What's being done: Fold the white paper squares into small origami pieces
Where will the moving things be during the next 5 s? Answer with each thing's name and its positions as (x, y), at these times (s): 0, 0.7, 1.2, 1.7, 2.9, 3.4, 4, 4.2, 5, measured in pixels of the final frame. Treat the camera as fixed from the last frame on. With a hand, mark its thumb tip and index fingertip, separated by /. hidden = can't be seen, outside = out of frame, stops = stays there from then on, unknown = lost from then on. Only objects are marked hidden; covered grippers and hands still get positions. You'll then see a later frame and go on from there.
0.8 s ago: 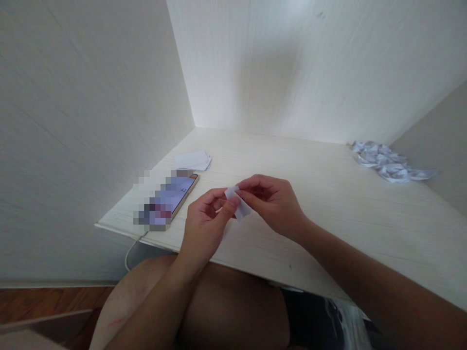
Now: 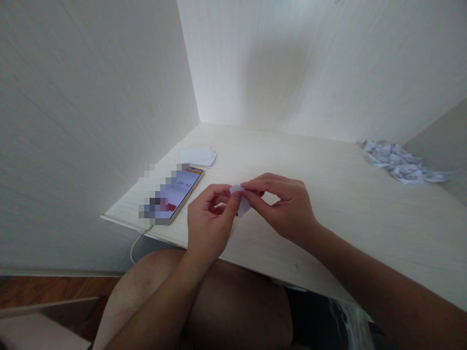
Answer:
small folded white paper: (241, 200) (249, 202) (241, 210) (236, 208) (241, 202) (241, 201) (244, 206) (245, 207) (233, 200)
left hand: (244, 191)/(238, 191) (243, 196)/(243, 197) (243, 194)/(244, 199) (237, 193)/(242, 196) (245, 196)/(242, 195) (244, 195)/(240, 194) (249, 202)/(245, 199) (248, 202)/(245, 198) (234, 189)/(228, 176)
right hand: (245, 192)/(238, 191) (245, 186)/(247, 196) (242, 195)/(244, 193) (235, 196)/(239, 191) (235, 199)/(246, 188) (239, 191)/(246, 185) (248, 193)/(242, 187) (249, 193)/(242, 187) (244, 197)/(241, 187)

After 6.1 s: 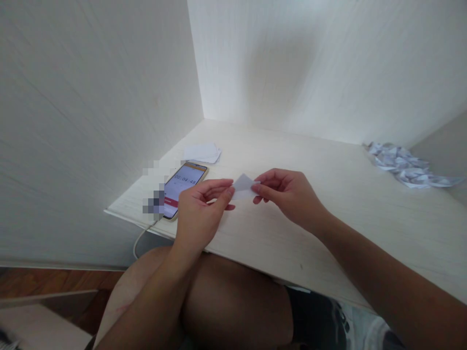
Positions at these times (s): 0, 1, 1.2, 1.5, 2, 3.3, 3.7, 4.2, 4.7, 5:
small folded white paper: (244, 187) (245, 192) (244, 194) (241, 195) (241, 197) (243, 189) (240, 191) (241, 186) (242, 181) (238, 186)
left hand: (241, 186)/(234, 181) (235, 184)/(230, 181) (236, 186)/(230, 182) (236, 189)/(230, 186) (232, 193)/(229, 187) (234, 196)/(233, 192) (235, 190)/(226, 187) (233, 185)/(223, 182) (233, 180)/(220, 175) (231, 176)/(226, 176)
right hand: (247, 187)/(252, 186) (257, 189)/(253, 194) (253, 192)/(251, 198) (248, 193)/(249, 201) (252, 194)/(259, 205) (250, 191)/(255, 199) (248, 196)/(247, 196) (246, 195)/(247, 186) (252, 187)/(256, 178) (248, 193)/(248, 192)

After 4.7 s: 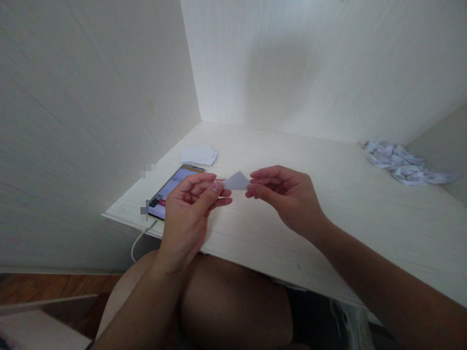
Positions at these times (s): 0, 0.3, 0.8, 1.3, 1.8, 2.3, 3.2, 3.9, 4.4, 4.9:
small folded white paper: (236, 182) (234, 187) (234, 190) (236, 191) (237, 187) (238, 186) (232, 196) (229, 194) (230, 192) (237, 190)
left hand: (227, 181)/(215, 177) (226, 177)/(221, 178) (226, 178)/(228, 177) (226, 177)/(232, 184) (235, 185)/(235, 176) (236, 186)/(233, 175) (226, 177)/(232, 195) (223, 177)/(226, 191) (220, 179)/(223, 188) (225, 183)/(233, 187)
right hand: (247, 188)/(251, 179) (243, 193)/(244, 192) (245, 198)/(232, 187) (242, 198)/(232, 185) (242, 198)/(232, 182) (242, 198)/(229, 178) (240, 206)/(229, 197) (236, 208)/(244, 197) (244, 195)/(243, 196) (249, 186)/(252, 182)

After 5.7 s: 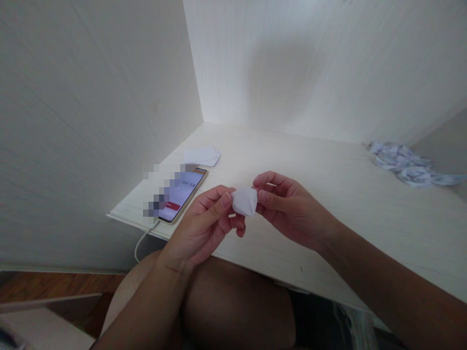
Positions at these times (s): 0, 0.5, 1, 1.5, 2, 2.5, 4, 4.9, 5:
small folded white paper: (244, 201) (248, 217) (243, 225) (245, 226) (246, 223) (254, 226) (243, 197) stops
left hand: (234, 192)/(238, 206) (241, 203)/(245, 213) (240, 205)/(237, 219) (240, 208)/(239, 217) (242, 207)/(242, 212) (249, 210)/(253, 215) (240, 190)/(236, 188) (237, 190)/(226, 179) (236, 190)/(227, 179)
right hand: (257, 193)/(256, 186) (259, 213)/(251, 209) (253, 224)/(250, 230) (255, 225)/(251, 223) (256, 221)/(254, 218) (259, 217)/(259, 212) (244, 194)/(244, 193) stops

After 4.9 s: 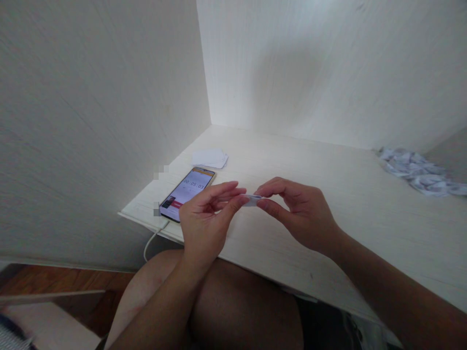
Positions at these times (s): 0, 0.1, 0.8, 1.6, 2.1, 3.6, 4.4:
small folded white paper: (252, 199) (252, 200) (252, 197) (253, 198) (254, 201) (257, 208) (254, 205)
left hand: (248, 194)/(238, 182) (248, 194)/(239, 183) (248, 195)/(241, 186) (247, 194)/(243, 187) (247, 198)/(245, 192) (254, 201)/(238, 189) (251, 198)/(230, 185)
right hand: (255, 200)/(255, 198) (255, 201)/(255, 197) (257, 200)/(255, 201) (258, 200)/(257, 200) (257, 206)/(258, 207) (262, 196)/(263, 204) (260, 199)/(259, 207)

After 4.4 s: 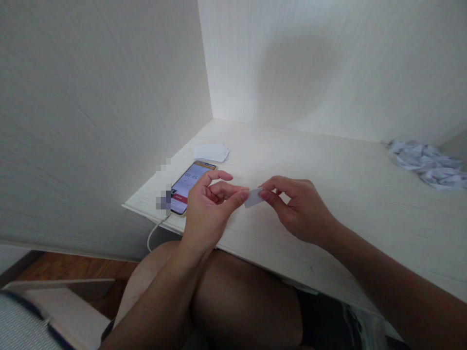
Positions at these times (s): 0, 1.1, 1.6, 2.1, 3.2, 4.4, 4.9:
small folded white paper: (254, 197) (252, 192) (256, 196) (259, 197) (255, 198) (255, 187) (259, 191)
left hand: (251, 190)/(230, 177) (247, 185)/(227, 176) (254, 193)/(237, 183) (257, 196)/(245, 189) (247, 197)/(249, 195) (250, 186)/(238, 182) (254, 191)/(243, 186)
right hand: (260, 191)/(260, 199) (260, 189)/(261, 200) (254, 195)/(264, 210) (252, 198)/(254, 209) (256, 199)/(258, 210) (253, 196)/(256, 211) (252, 199)/(260, 216)

